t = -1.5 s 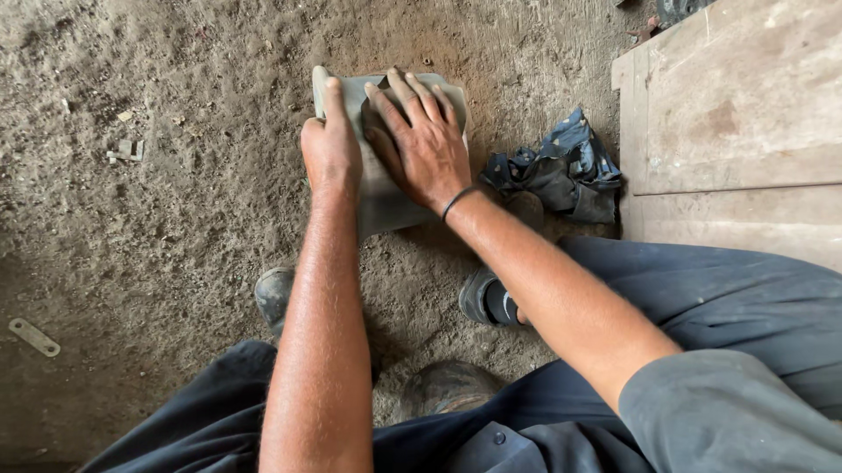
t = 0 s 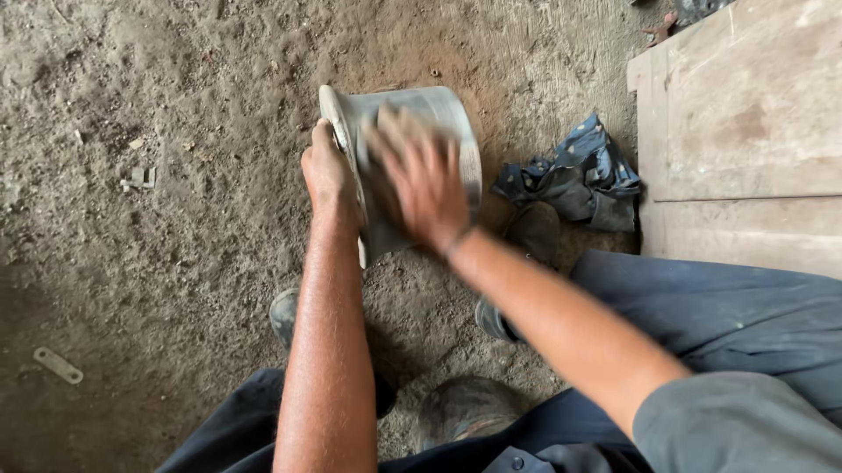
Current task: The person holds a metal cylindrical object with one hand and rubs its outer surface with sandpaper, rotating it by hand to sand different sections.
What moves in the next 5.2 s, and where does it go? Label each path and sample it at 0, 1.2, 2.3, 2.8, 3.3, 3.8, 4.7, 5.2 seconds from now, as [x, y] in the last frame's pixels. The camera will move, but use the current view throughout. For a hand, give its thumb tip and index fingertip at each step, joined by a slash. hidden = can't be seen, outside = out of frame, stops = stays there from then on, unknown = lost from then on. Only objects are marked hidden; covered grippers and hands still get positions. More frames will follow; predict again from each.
piece of sandpaper: [401, 155] [395, 167] [399, 194] [403, 209] [393, 181] [368, 144] [347, 120] [359, 144]
left hand: [318, 124]/[344, 135] [325, 111]/[341, 144] [321, 105]/[341, 134] [322, 106]/[343, 137] [316, 95]/[337, 126] [313, 133]/[340, 139] [330, 151]/[353, 150] [326, 152]/[356, 154]
right hand: [365, 178]/[373, 125] [369, 183]/[377, 139] [365, 222]/[376, 167] [370, 221]/[385, 166] [356, 202]/[373, 146] [332, 170]/[341, 115] [328, 122]/[325, 86] [338, 154]/[335, 105]

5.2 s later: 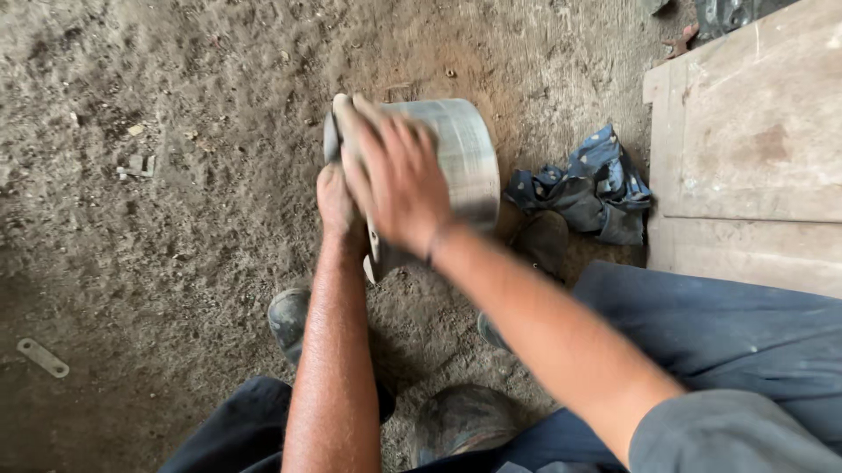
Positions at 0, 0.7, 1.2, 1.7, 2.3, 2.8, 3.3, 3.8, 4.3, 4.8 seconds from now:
piece of sandpaper: [371, 142] [370, 105] [404, 99] [356, 113] [327, 102] [336, 117] [348, 111] [391, 139] [412, 180] [453, 176]
left hand: [334, 147]/[364, 150] [327, 136]/[361, 150] [322, 136]/[354, 152] [324, 142]/[352, 152] [326, 145]/[358, 152] [338, 145]/[361, 155] [337, 147]/[363, 157] [324, 149]/[354, 157] [324, 136]/[353, 150] [324, 116]/[351, 134]
right hand: [349, 150]/[348, 101] [359, 103]/[365, 99] [387, 111]/[400, 98] [342, 130]/[340, 94] [326, 100]/[323, 100] [345, 118]/[336, 97] [349, 122]/[346, 94] [372, 163]/[377, 119] [387, 216]/[393, 170] [418, 210]/[440, 159]

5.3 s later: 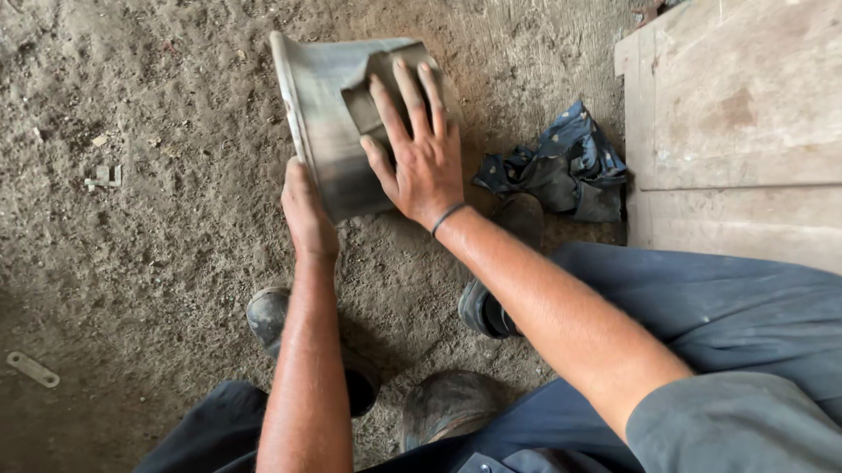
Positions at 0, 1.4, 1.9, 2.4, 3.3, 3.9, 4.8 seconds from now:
flanged metal cylinder: [370, 127] [384, 158] [387, 166] [382, 166] [379, 165] [379, 158] [379, 151]
piece of sandpaper: [392, 97] [413, 175] [411, 187] [375, 161] [383, 116] [368, 77] [365, 132]
left hand: [292, 164]/[321, 152] [316, 83]/[323, 124] [317, 95]/[330, 138] [292, 107]/[330, 147] [297, 109]/[335, 141] [281, 91]/[314, 145] [284, 90]/[305, 107]
right hand: [365, 137]/[378, 76] [401, 204]/[404, 167] [378, 181]/[400, 180] [350, 132]/[364, 133] [346, 56]/[372, 66] [326, 80]/[340, 65] [351, 135]/[328, 96]

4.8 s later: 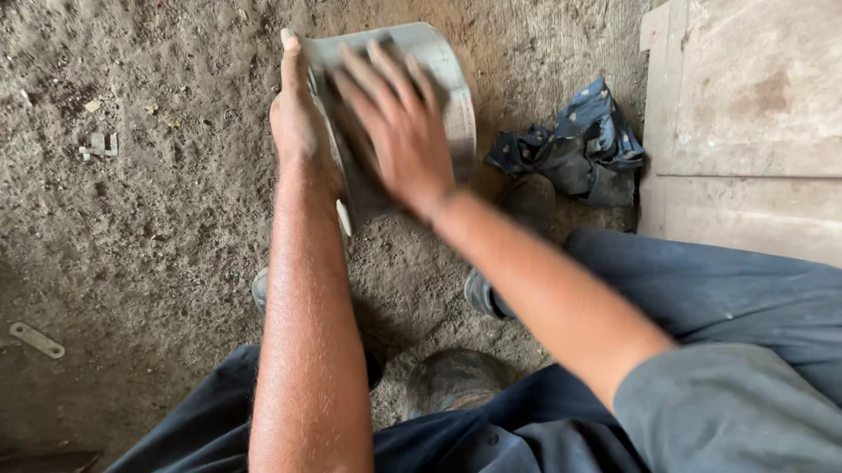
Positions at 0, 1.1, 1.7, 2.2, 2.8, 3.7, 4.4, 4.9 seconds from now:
flanged metal cylinder: [387, 124] [399, 138] [399, 138] [403, 141] [400, 143] [393, 129] [388, 132] [379, 117]
piece of sandpaper: [374, 102] [356, 119] [321, 95] [323, 104] [313, 77] [385, 146] [427, 65] [411, 19]
left hand: [288, 54]/[310, 74] [298, 105]/[335, 113] [301, 114]/[338, 127] [305, 121]/[343, 132] [297, 109]/[339, 122] [295, 102]/[334, 115] [281, 85]/[321, 106] [346, 177]/[338, 166]
right hand: [359, 105]/[335, 62] [326, 130]/[314, 93] [291, 75]/[297, 58] [296, 92]/[307, 73] [287, 56]/[314, 84] [341, 168]/[344, 127] [391, 89]/[406, 37] [402, 13]/outside

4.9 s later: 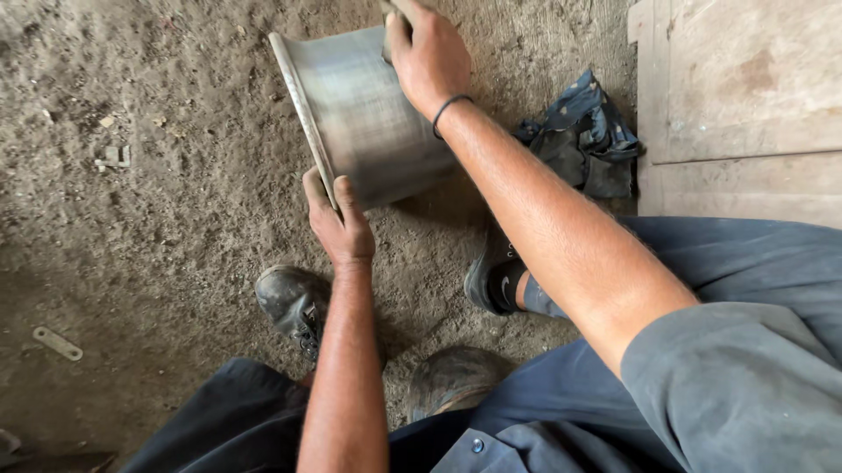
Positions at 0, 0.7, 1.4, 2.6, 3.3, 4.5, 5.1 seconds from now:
flanged metal cylinder: [371, 121] [377, 145] [387, 132] stops
piece of sandpaper: [399, 26] [405, 179] [398, 152] [444, 58] [437, 50] [450, 96] [451, 85]
left hand: [339, 180]/[333, 171] [306, 61]/[281, 85] [301, 37]/[298, 45] [299, 42]/[290, 42] [292, 38]/[284, 41] [292, 50]/[273, 45] [296, 57]/[272, 49]
right hand: [390, 21]/[391, 9] [373, 229]/[372, 173] [359, 205]/[365, 147] [429, 59]/[435, 58] [420, 60]/[430, 62] [437, 100]/[443, 102] [432, 88]/[442, 93]

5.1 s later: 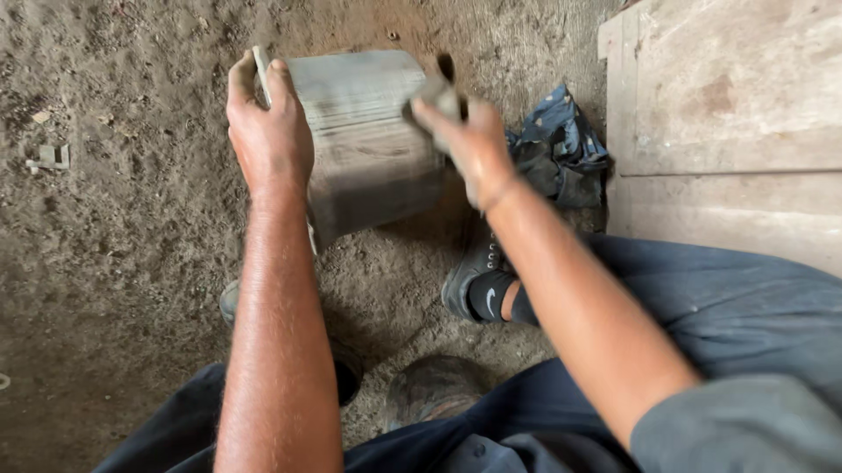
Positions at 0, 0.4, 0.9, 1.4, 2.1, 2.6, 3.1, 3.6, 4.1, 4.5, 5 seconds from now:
flanged metal cylinder: [363, 142] [358, 140] [353, 137] [357, 140] [360, 146] [362, 155] [367, 156] [372, 161] [354, 132] [341, 124] [346, 124]
piece of sandpaper: [434, 100] [439, 123] [434, 115] [428, 39] [445, 122] [405, 48] [420, 50] [422, 57] [436, 82] [434, 153] [433, 132]
left hand: [275, 66]/[249, 56] [264, 52]/[255, 54] [254, 44]/[247, 51] [270, 71]/[251, 59] [268, 66]/[247, 62] [272, 95]/[248, 79] [283, 110]/[259, 93] [297, 128]/[267, 107] [253, 47]/[247, 70] [201, 20]/[239, 53] [265, 158]/[289, 160]
right hand: [415, 103]/[424, 107] [421, 132]/[423, 123] [415, 136]/[426, 111] [405, 43]/[404, 47] [430, 132]/[429, 114] [390, 61]/[401, 70] [399, 61]/[405, 64] [401, 70]/[412, 71] [420, 104]/[425, 105] [420, 167]/[422, 163] [419, 142]/[422, 145]

